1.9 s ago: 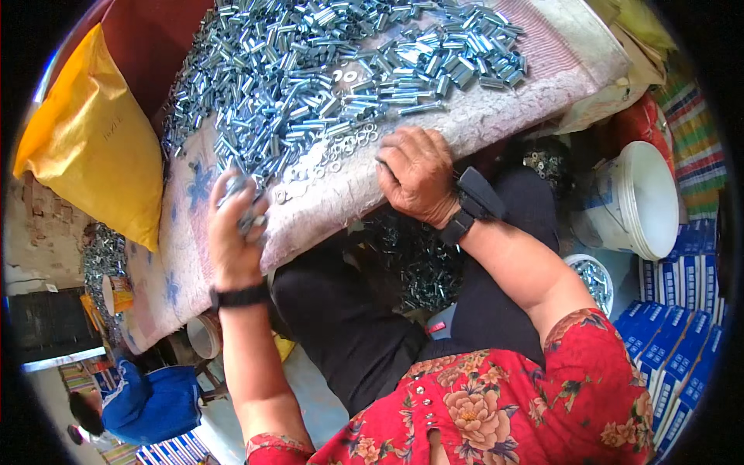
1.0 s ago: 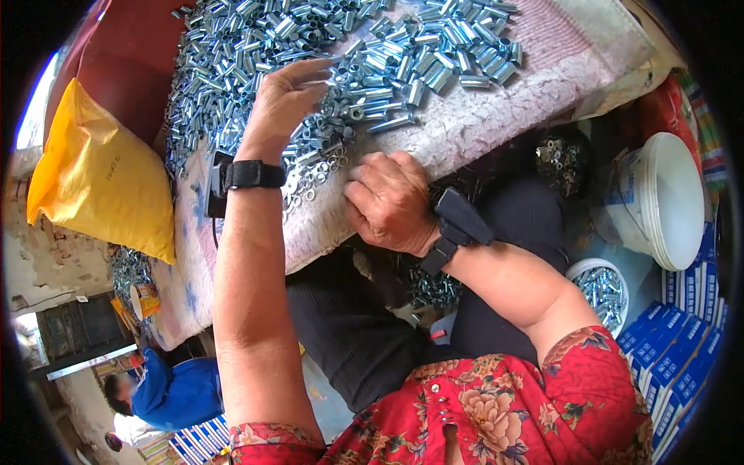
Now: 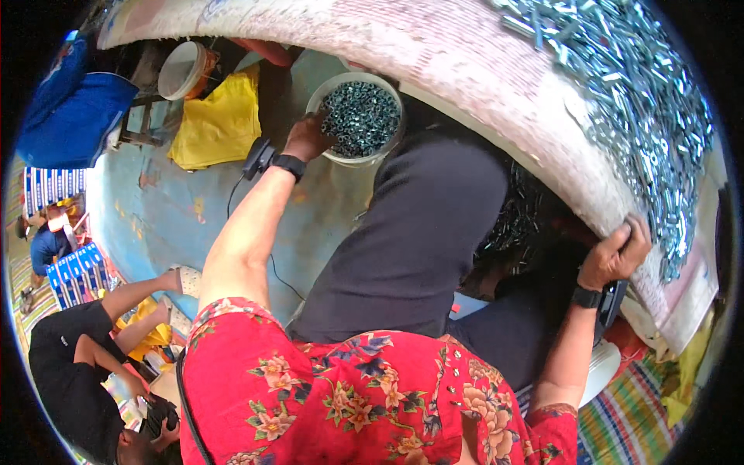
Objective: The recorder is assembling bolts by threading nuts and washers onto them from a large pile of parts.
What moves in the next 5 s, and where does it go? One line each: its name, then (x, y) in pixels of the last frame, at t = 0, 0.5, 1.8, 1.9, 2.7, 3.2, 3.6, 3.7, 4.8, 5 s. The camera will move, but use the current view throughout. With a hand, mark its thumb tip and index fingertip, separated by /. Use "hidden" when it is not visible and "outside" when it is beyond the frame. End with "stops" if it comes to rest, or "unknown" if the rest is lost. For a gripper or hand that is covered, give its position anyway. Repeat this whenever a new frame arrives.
handful of steel hex nuts: hidden hidden hidden (353, 139) (260, 108) (657, 121) hidden hidden hidden hidden
left hand: (333, 139)/(327, 109) (369, 141)/(341, 96) (360, 144)/(358, 127) (359, 140)/(357, 129) (252, 97)/(253, 78) (652, 141)/(654, 122) (657, 155)/(669, 118) (662, 163)/(670, 108) (602, 193)/(601, 217) (604, 193)/(601, 216)
right hand: (628, 228)/(629, 216) (635, 242)/(639, 232) (635, 244)/(640, 232) (635, 242)/(639, 232) (601, 208)/(609, 201) (595, 205)/(609, 199) (606, 224)/(620, 221) (640, 232)/(653, 230) (638, 192)/(646, 193) (641, 201)/(645, 205)

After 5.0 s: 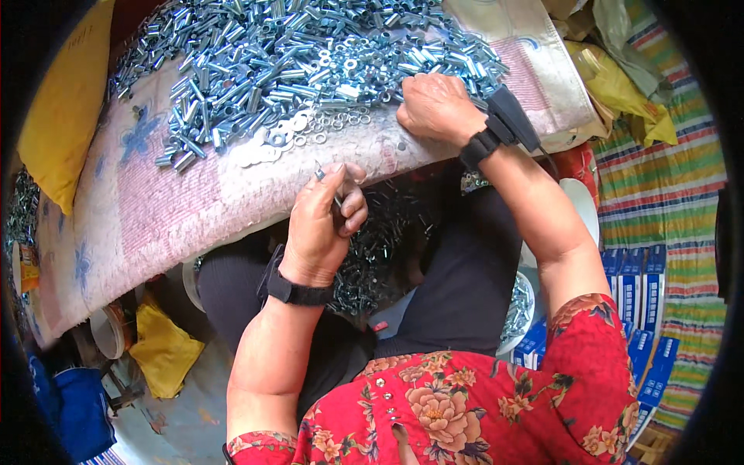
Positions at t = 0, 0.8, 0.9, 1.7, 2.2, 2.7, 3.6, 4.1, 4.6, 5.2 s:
bunch of steel bolts: (332, 193) (343, 173) (344, 166) (324, 196) (339, 192) (331, 196) (330, 191) (332, 190) (334, 192) (333, 186)
left hand: (334, 166)/(358, 176) (320, 150)/(344, 131) (317, 149)/(340, 132) (327, 154)/(334, 180) (331, 150)/(357, 150) (322, 159)/(335, 172) (344, 164)/(345, 165) (348, 166)/(350, 164) (353, 171)/(352, 170) (341, 157)/(347, 158)
right hand: (407, 103)/(418, 99) (357, 156)/(362, 151) (352, 147)/(361, 140) (405, 74)/(409, 69) (366, 137)/(366, 141) (427, 77)/(434, 75) (426, 69)/(437, 64) (440, 69)/(447, 68) (423, 52)/(423, 51) (377, 115)/(381, 111)

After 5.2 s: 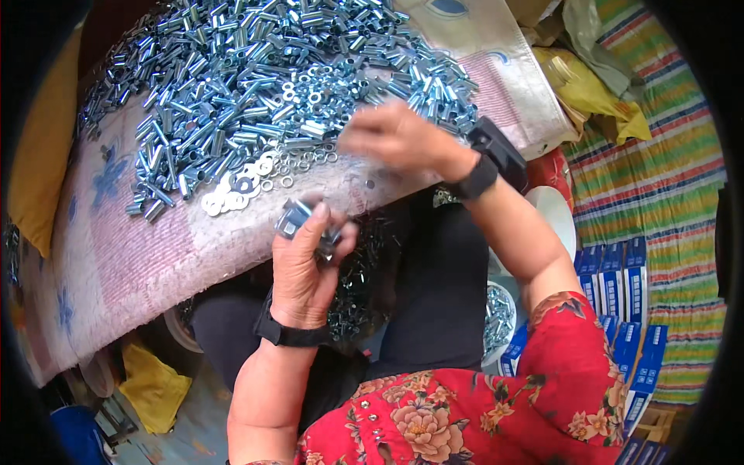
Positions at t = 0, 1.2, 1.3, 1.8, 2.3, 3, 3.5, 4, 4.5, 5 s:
left hand: (313, 198)/(319, 196) (298, 212)/(307, 206) (302, 212)/(311, 205) (306, 214)/(313, 203) (321, 217)/(318, 211) (324, 213)/(321, 207) (322, 226)/(317, 222) (319, 226)/(315, 222) (324, 224)/(322, 218) (334, 227)/(330, 223)
right hand: (348, 148)/(353, 142) (415, 92)/(405, 87) (431, 96)/(418, 91) (430, 68)/(428, 57) (417, 107)/(415, 100) (337, 210)/(343, 194) (339, 67)/(344, 58) (438, 125)/(431, 106) (446, 83)/(448, 75) (451, 67)/(454, 66)

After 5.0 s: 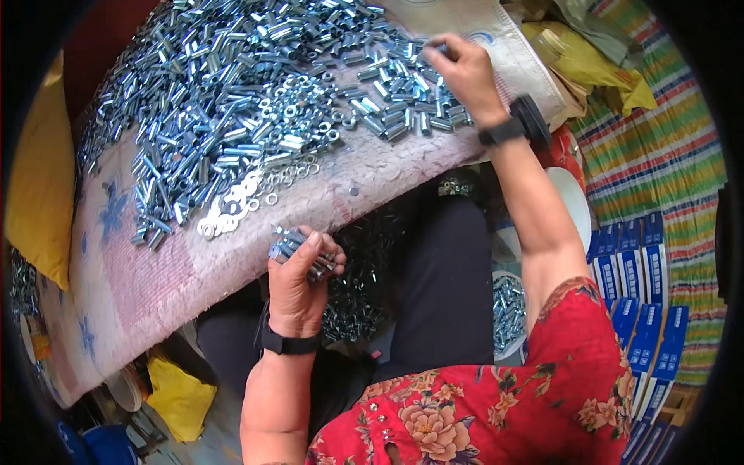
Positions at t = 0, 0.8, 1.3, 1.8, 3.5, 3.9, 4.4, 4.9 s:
bunch of steel bolts: (302, 252) (292, 270) (282, 274) (300, 313) (277, 327) (279, 319) (283, 315) (289, 303)
steel expansion bolt: hidden (325, 242) (313, 242) (341, 289) (297, 294) (298, 286) (317, 294) (312, 276)
steel sleeve tube: hidden hidden (339, 88) (340, 294) (296, 299) (297, 291) (315, 298) (311, 282)
flat steel washer: hidden hidden hidden hidden hidden (298, 271) (317, 291) (314, 272)
left hand: (317, 239)/(315, 235) (317, 263)/(317, 253) (302, 266)/(307, 256) (328, 310)/(329, 292) (290, 317)/(293, 303) (290, 309)/(294, 296) (309, 315)/(313, 298) (303, 295)/(309, 281)
right hand: (425, 54)/(429, 53) (347, 87)/(346, 73) (347, 96)/(336, 82) (346, 291)/(349, 280) (275, 179)/(289, 167) (298, 268)/(287, 267) (319, 273)/(299, 268) (328, 237)/(322, 223)

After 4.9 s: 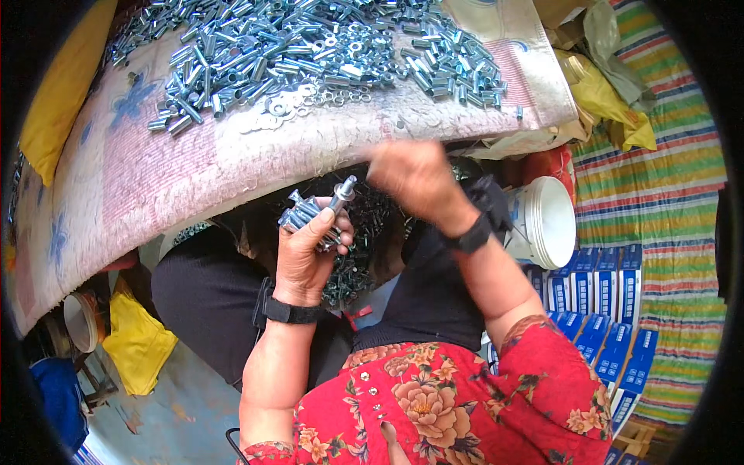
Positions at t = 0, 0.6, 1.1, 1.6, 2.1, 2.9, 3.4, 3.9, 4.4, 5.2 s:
bunch of steel bolts: (309, 220) (305, 220) (306, 220) (307, 229) (305, 226) (316, 236) (305, 229) (313, 234) (303, 232) (313, 234)
steel expansion bolt: (342, 195) (338, 188) (345, 193) (340, 208) (337, 205) (359, 221) (341, 203) (351, 216) (345, 214) (358, 222)
steel sleeve tube: (338, 201) (334, 194) (342, 199) (337, 213) (334, 209) (356, 223) (338, 205) (348, 217) (342, 215) (355, 222)
flat steel washer: (344, 192) (341, 184) (350, 188) (346, 201) (342, 199) (369, 216) (348, 196) (360, 211) (353, 210) (368, 219)
steel hex nut: hidden (389, 92) (360, 174) (359, 195) (357, 189) (381, 215) (359, 187) (377, 208) (368, 203) (382, 216)
left hand: (329, 212)/(335, 202) (323, 206)/(328, 198) (329, 211)/(331, 202) (326, 221)/(330, 213) (325, 221)/(325, 213) (341, 231)/(344, 227) (324, 217)/(326, 210) (334, 225)/(338, 223) (330, 226)/(331, 219) (341, 229)/(339, 226)
right hand: (375, 154)/(369, 143) (391, 112)/(388, 101) (372, 185)/(365, 170) (370, 203)/(363, 187) (360, 200)/(367, 187) (385, 225)/(382, 208) (374, 221)/(376, 192) (377, 215)/(371, 199) stops

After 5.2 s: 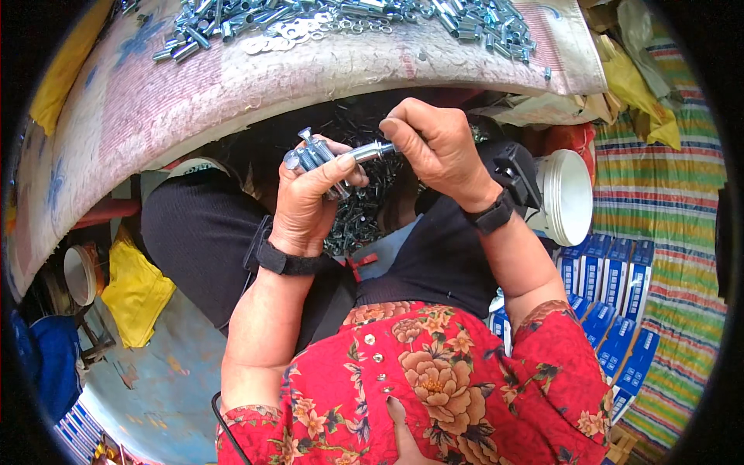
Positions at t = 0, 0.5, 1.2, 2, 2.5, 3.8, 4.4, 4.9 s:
bunch of steel bolts: (316, 162) (311, 157) (316, 160) (337, 173) (323, 164) (313, 159) (300, 156) (301, 159)
steel expansion bolt: hidden hidden hidden (375, 154) (359, 136) (365, 137) (341, 132) (338, 133)
steel sleeve tube: hidden hidden hidden hidden (444, 20) (356, 141) (337, 137) (334, 138)
left hand: (348, 158)/(347, 156) (333, 144)/(340, 141) (358, 165)/(348, 150) (363, 170)/(368, 165) (344, 157)/(348, 151) (338, 150)/(347, 144) (317, 143)/(329, 141) (315, 143)/(327, 141)
right hand: (385, 145)/(388, 126) (392, 150)/(391, 124) (404, 133)/(403, 174) (384, 133)/(382, 137) (445, 25)/(453, 23) (346, 143)/(351, 112) (367, 5)/outside (328, 27)/(319, 17)

